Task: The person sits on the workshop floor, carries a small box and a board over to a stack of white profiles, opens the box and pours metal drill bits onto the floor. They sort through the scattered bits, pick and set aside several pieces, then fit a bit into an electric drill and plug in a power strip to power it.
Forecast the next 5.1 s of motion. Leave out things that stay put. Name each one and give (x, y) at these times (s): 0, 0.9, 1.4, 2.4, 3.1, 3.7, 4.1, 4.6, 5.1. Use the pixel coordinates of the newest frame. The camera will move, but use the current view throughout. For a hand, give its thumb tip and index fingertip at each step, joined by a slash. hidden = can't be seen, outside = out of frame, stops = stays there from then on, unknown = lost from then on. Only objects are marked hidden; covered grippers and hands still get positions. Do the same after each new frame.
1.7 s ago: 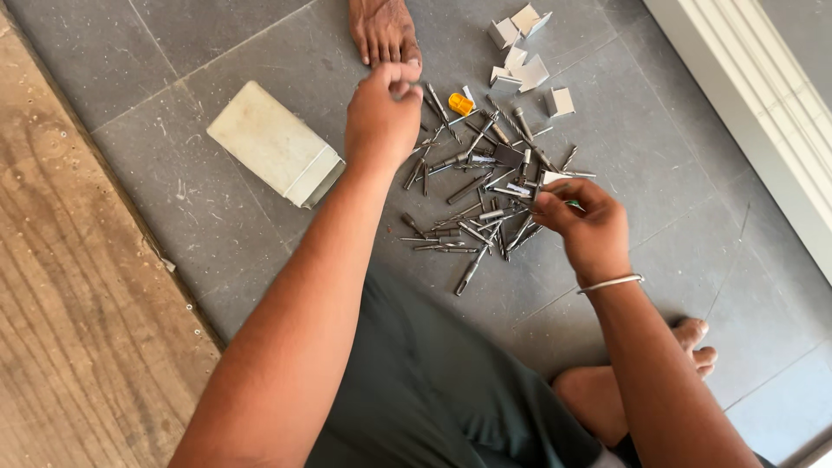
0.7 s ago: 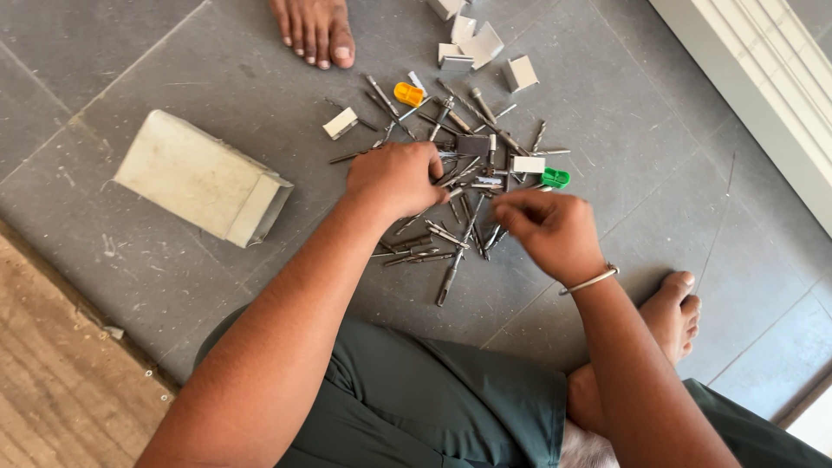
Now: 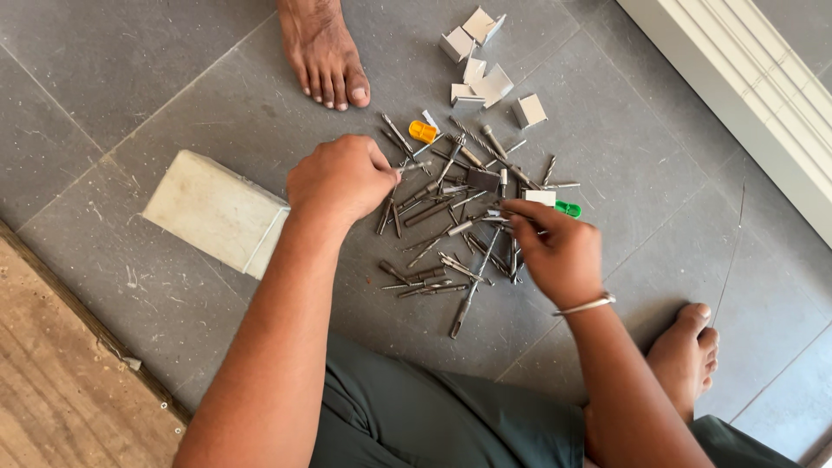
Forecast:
short silver drill bit: (412, 166) (403, 162) hidden hidden hidden (402, 151) (389, 142) hidden hidden
aluminium channel piece: (539, 198) (539, 198) (539, 198) (539, 198) (539, 198) (539, 198) (536, 201) (609, 186) (658, 204)
twist drill bit: hidden hidden hidden hidden hidden hidden hidden (605, 153) (643, 149)
left hand: (398, 176)/(386, 174) (391, 136)/(405, 134) (446, 176)/(433, 168) (421, 187)/(418, 168) (426, 162)/(415, 155) (427, 158)/(415, 153) (409, 146)/(400, 139) (415, 151)/(406, 149) (409, 153)/(403, 151)
right hand: (516, 218)/(510, 202) (563, 162)/(555, 150) (537, 222)/(534, 207) (573, 251)/(563, 240) (581, 240)/(572, 229) (578, 211)/(563, 203) (535, 218)/(536, 191) (618, 194)/(605, 182) (650, 219)/(661, 210)

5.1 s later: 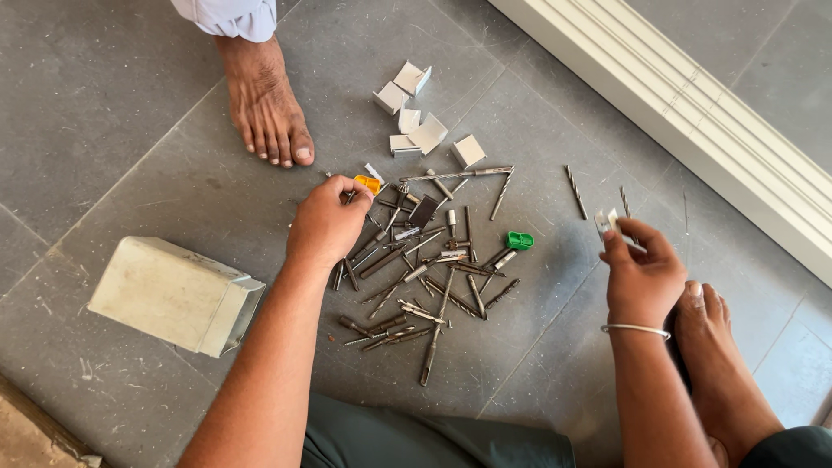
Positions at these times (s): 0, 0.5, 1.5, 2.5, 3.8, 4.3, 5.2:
dark metal bracket: (422, 211) (422, 211) (540, 187) (537, 196) stops
left hand: (367, 200)/(362, 197) (344, 178)/(342, 179) (326, 158)/(323, 161) (320, 159)/(320, 161) (334, 164)/(327, 168) (344, 176)/(335, 176) (346, 172)/(336, 172)
right hand: (608, 233)/(617, 223) (538, 243)/(549, 223) (546, 197)/(565, 179) (538, 205)/(554, 191) stops

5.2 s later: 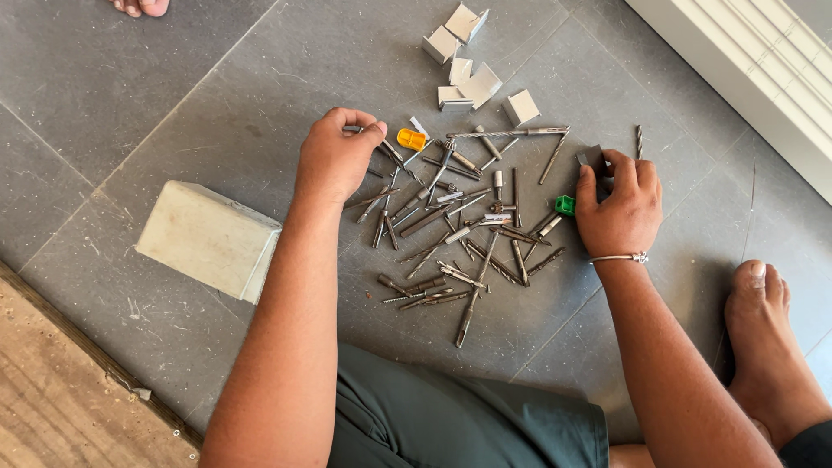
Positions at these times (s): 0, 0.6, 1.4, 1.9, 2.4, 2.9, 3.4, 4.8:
short silver drill bit: (354, 129) (353, 127) (350, 123) (339, 120) (351, 124) (355, 126) (363, 137) (388, 73)
left hand: (383, 126)/(372, 127) (382, 124)/(371, 125) (383, 119)/(372, 121) (372, 115)/(361, 116) (378, 121)/(369, 122) (381, 124)/(371, 124) (383, 140)/(380, 131) (378, 89)/(379, 88)
right hand: (587, 171)/(605, 157) (586, 171)/(603, 157) (592, 174)/(606, 163) (567, 195)/(576, 176) (450, 279)/(454, 264) (536, 214)/(530, 205) (599, 221)/(591, 208) (436, 282)/(441, 273)

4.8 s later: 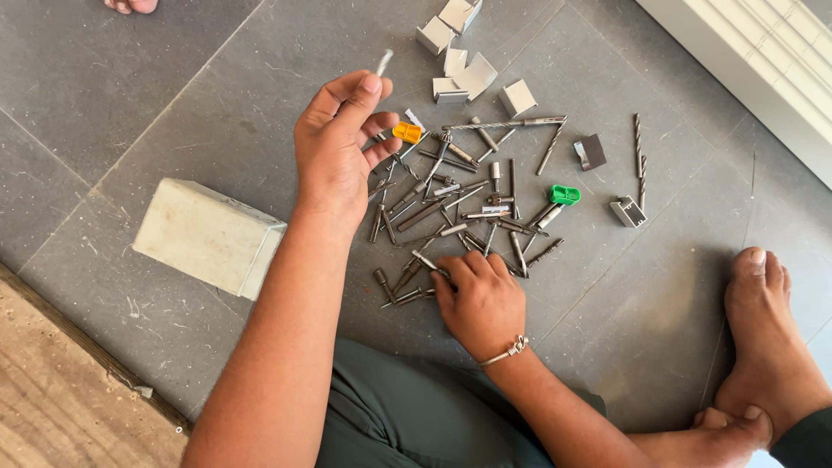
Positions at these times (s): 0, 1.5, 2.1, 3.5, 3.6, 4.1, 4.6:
green plastic cap: (564, 195) (564, 195) (564, 195) (401, 174) (402, 174) (402, 174) (335, 133)
pile of metal drill bits: (455, 221) (455, 221) (455, 221) (379, 225) (380, 229) (377, 211) (343, 177)
short silver drill bit: (382, 65) (298, 70) (276, 69) hidden hidden (291, 90) (291, 82)
left hand: (373, 82)/(373, 81) (298, 82)/(302, 59) (275, 79)/(276, 53) (284, 125)/(292, 112) (279, 114)/(287, 103) (290, 101)/(296, 86) (294, 88)/(302, 74)
right hand: (436, 276)/(441, 267) (599, 166)/(639, 127) (472, 86)/(473, 28) (383, 182)/(393, 126) (431, 212)/(449, 150) (395, 314)/(446, 211) (322, 267)/(355, 178)

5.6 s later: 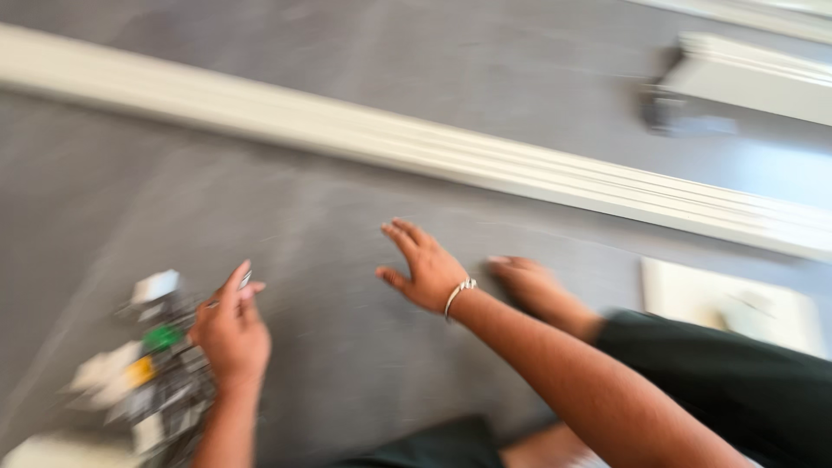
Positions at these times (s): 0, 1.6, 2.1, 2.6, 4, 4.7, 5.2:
red electric drill: hidden hidden hidden hidden (732, 268) (608, 319) (619, 353)
black chuck key: hidden hidden hidden (759, 304) (759, 304) (759, 304) (713, 314)
short silver drill bit: (246, 277) hidden hidden outside hidden hidden hidden

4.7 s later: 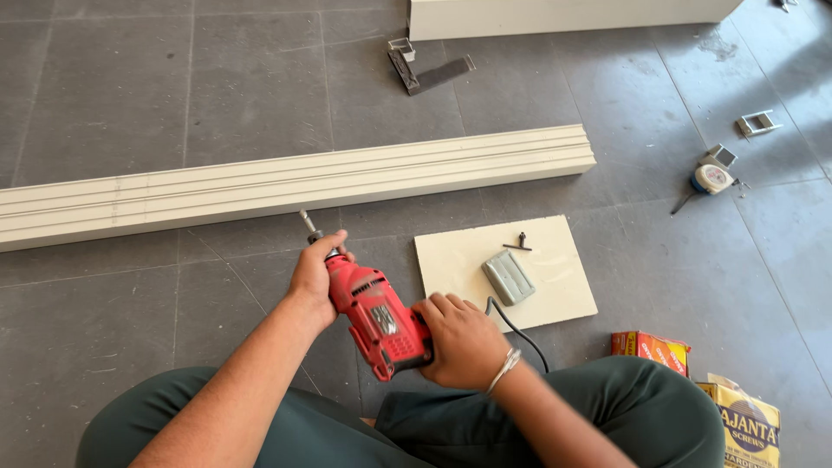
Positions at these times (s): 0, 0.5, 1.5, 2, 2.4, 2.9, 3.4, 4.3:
red electric drill: (377, 319) (404, 345) (413, 347) (413, 350) (414, 355) stops
black chuck key: (519, 244) (523, 248) (415, 271) (409, 277) (411, 275) (407, 280) (393, 282) (400, 283)
left hand: (347, 231)/(346, 247) (411, 274)/(404, 287) (412, 287)/(397, 287) (412, 291)/(395, 289) (415, 298)/(395, 296) (414, 301)/(391, 303) (396, 297)/(384, 287) (401, 298)/(381, 294)
right hand: (429, 364)/(422, 313) (521, 251)/(525, 245) (424, 261)/(420, 265) (406, 229)/(421, 264) (406, 229)/(417, 269) (406, 232)/(417, 268) (386, 268)/(401, 272) (398, 288)/(412, 288)

